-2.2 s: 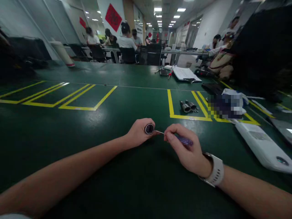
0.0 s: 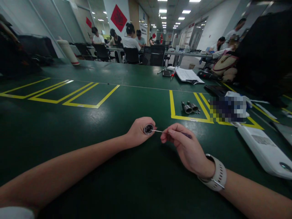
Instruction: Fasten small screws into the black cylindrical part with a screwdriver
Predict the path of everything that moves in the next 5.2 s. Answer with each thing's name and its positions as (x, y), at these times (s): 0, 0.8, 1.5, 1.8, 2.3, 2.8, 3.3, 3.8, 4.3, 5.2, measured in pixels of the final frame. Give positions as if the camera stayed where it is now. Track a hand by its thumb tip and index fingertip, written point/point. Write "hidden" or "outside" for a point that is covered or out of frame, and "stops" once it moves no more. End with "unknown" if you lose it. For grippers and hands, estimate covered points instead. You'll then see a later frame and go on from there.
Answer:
purple-handled screwdriver: (176, 134) (178, 133) (177, 134) (177, 135) (174, 140) (174, 137) (174, 141) (177, 138) (175, 136) (178, 138)
left hand: (156, 129)/(152, 132) (157, 132)/(153, 133) (153, 131)/(151, 132) (153, 132)/(151, 133) (154, 131)/(151, 133) (154, 132)/(151, 134) (152, 131)/(151, 134) (152, 132)/(152, 135) stops
right hand: (170, 131)/(167, 134) (173, 131)/(171, 134) (173, 131)/(172, 135) (171, 132)/(168, 136) (167, 139)/(161, 139) (169, 134)/(164, 137) (166, 139)/(162, 141) (170, 135)/(165, 139) (172, 133)/(168, 136) (173, 135)/(170, 139)

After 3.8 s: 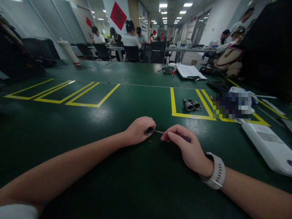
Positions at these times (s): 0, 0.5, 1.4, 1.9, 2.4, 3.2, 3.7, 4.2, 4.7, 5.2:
black cylindrical part with metal rim: (149, 131) (149, 131) (150, 131) (148, 130) (149, 131) (150, 133) (147, 124) (145, 120) (130, 121) (134, 123)
purple-handled screwdriver: (176, 136) (175, 133) (178, 136) (173, 138) (175, 140) (176, 135) (178, 131) (168, 149) (148, 131) (165, 188)
left hand: (152, 130)/(152, 133) (152, 131)/(152, 133) (153, 131)/(153, 134) (154, 129)/(152, 131) (152, 130)/(152, 133) (152, 130)/(151, 134) (152, 125)/(150, 126) (149, 124)/(149, 118) (133, 124)/(135, 116) (142, 130)/(142, 118)
right hand: (169, 133)/(165, 136) (171, 130)/(168, 133) (173, 132)/(169, 137) (165, 136)/(160, 138) (165, 139)/(162, 143) (168, 132)/(165, 137) (176, 128)/(170, 128) (163, 164)/(160, 149) (150, 141)/(143, 135) (168, 200)/(149, 192)

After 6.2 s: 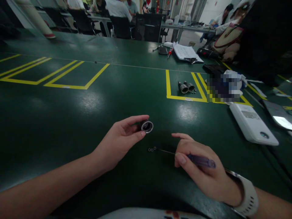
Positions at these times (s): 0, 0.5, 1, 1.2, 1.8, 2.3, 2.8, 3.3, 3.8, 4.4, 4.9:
black cylindrical part with metal rim: (146, 127) (146, 127) (145, 127) (147, 129) (148, 132) (147, 132) (146, 126) (147, 128) (149, 130) (148, 134) (143, 122)
purple-handled screwdriver: (191, 158) (187, 147) (185, 170) (179, 169) (169, 172) (169, 171) (185, 147) (182, 168) (184, 172) (172, 172) (187, 145)
small metal ring fastener: (152, 150) (152, 150) (152, 150) (152, 150) (152, 150) (152, 150) (152, 150) (157, 144) (155, 133) hidden hidden
small metal ring fastener: (155, 148) (155, 148) (153, 137) (150, 132) hidden hidden hidden hidden hidden hidden hidden
left hand: (149, 133)/(149, 117) (149, 133)/(150, 117) (148, 134)/(150, 118) (149, 136)/(152, 121) (151, 133)/(152, 126) (152, 132)/(153, 125) (149, 133)/(150, 117) (150, 131)/(152, 119) (152, 136)/(154, 121) (152, 134)/(155, 126) (148, 132)/(146, 115)
right hand: (177, 157)/(178, 168) (180, 143)/(174, 153) (176, 170)/(164, 161) (173, 168)/(160, 157) (164, 169)/(152, 161) (165, 172)/(153, 162) (178, 144)/(172, 154) (176, 168)/(170, 172) (175, 169)/(163, 161) (165, 167)/(157, 163) (183, 141)/(176, 152)

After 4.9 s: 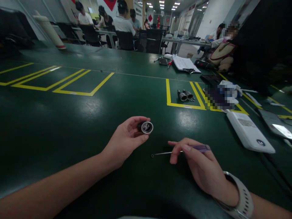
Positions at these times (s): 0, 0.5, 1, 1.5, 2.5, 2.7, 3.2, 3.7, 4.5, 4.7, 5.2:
black cylindrical part with metal rim: (146, 127) (145, 125) (148, 130) (153, 137) (151, 139) (151, 139) (146, 129) (143, 100) (143, 104) stops
purple-handled screwdriver: (186, 150) (186, 160) (193, 176) (181, 168) (177, 172) (177, 173) (186, 168) (173, 105) (162, 109) (163, 109) (161, 111)
small metal ring fastener: (152, 156) (156, 158) (158, 140) hidden hidden hidden hidden hidden hidden hidden hidden
left hand: (150, 137)/(148, 120) (151, 133)/(149, 117) (152, 135)/(150, 124) (156, 141)/(157, 130) (154, 139)/(157, 131) (153, 138)/(157, 130) (150, 133)/(152, 122) (149, 105)/(147, 99) (149, 106)/(146, 106) (149, 105)/(146, 106) (146, 106)/(145, 107)
right hand: (183, 146)/(176, 156) (177, 157)/(173, 168) (183, 174)/(171, 166) (174, 168)/(163, 159) (171, 168)/(161, 160) (171, 170)/(161, 162) (178, 170)/(167, 159) (164, 102)/(162, 104) (156, 106)/(153, 110) (158, 104)/(154, 107) (154, 109)/(151, 112)

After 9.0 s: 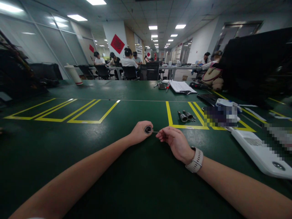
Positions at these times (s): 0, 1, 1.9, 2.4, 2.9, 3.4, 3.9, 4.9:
purple-handled screwdriver: (166, 133) (168, 134) (168, 136) (162, 137) (166, 136) (167, 136) (166, 132) (167, 134)
right hand: (164, 130)/(161, 133) (166, 131)/(165, 134) (163, 129)/(161, 138) (156, 137)/(152, 138) (161, 133)/(157, 137) (161, 133)/(156, 137) (163, 129)/(159, 133) (164, 130)/(161, 134)

